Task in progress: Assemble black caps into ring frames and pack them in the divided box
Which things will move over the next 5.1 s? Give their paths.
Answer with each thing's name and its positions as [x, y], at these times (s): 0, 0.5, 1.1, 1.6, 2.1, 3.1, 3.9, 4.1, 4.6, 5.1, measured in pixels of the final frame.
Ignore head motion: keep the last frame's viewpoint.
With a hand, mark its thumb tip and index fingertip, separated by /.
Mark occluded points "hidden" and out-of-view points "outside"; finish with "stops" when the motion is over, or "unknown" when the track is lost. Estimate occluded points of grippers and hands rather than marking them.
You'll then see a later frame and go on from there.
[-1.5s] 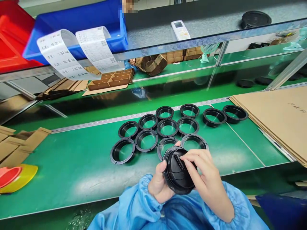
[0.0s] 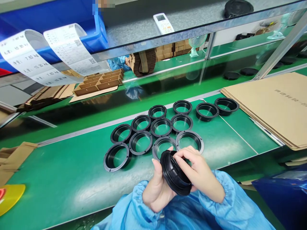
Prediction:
black louvered cap: [176, 172] [175, 178] [173, 184] [180, 202] [176, 166] [169, 171] [176, 168] [174, 168] [179, 178] [187, 143]

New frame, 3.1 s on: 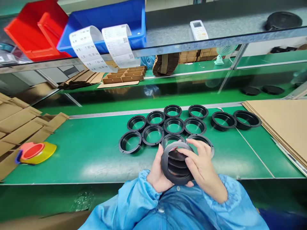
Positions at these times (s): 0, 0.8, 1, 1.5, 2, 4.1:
black louvered cap: [177, 164] [184, 163] [183, 162] [185, 173] [196, 145] hidden
left hand: [162, 146]/[182, 150] [168, 143]/[192, 151] [168, 142]/[191, 150] [178, 151]/[198, 159] [182, 160]/[190, 169] unknown
right hand: [188, 157]/[179, 152] [200, 153]/[183, 152] [207, 155]/[187, 149] [179, 208]/[182, 158] [188, 152]/[197, 133] unknown

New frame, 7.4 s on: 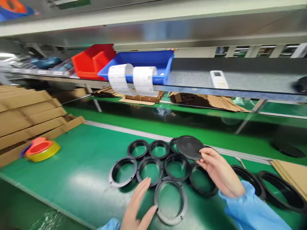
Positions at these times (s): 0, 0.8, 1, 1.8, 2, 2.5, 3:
black louvered cap: [190, 147] outside outside outside outside outside [155, 215]
left hand: [154, 204]/[150, 179] [106, 200]/[134, 199] [114, 200]/[139, 201] [123, 196]/[146, 204] [123, 194]/[150, 205] [132, 205]/[153, 212] [137, 206]/[148, 203]
right hand: [203, 153]/[202, 151] [142, 217]/[136, 209] [143, 218]/[137, 202] [152, 218]/[141, 209] [158, 215]/[144, 206] outside/[145, 217] [159, 220]/[170, 189]

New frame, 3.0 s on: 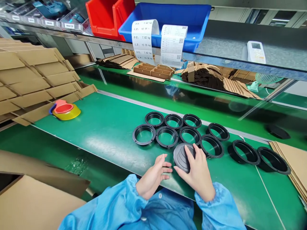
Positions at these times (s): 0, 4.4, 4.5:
black louvered cap: [278, 132] [262, 123] [256, 123]
right hand: [178, 165]/[186, 148] [269, 112]/[266, 116] unknown

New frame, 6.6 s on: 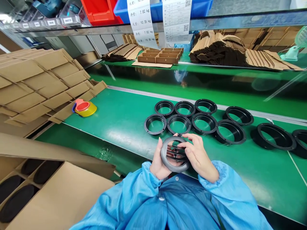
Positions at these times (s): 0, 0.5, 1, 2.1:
black louvered cap: [176, 154] [175, 153] [170, 153] [141, 137]
left hand: [161, 138]/[177, 135] [161, 137]/[177, 136] [160, 137]/[172, 140] [119, 154]/[127, 152]
right hand: [187, 148]/[178, 147] [193, 148]/[181, 145] [172, 172]/[170, 147] [138, 138]/[140, 119]

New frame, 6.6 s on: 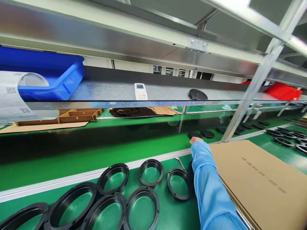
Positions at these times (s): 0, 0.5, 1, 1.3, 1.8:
black louvered cap: hidden hidden [115, 181] outside hidden

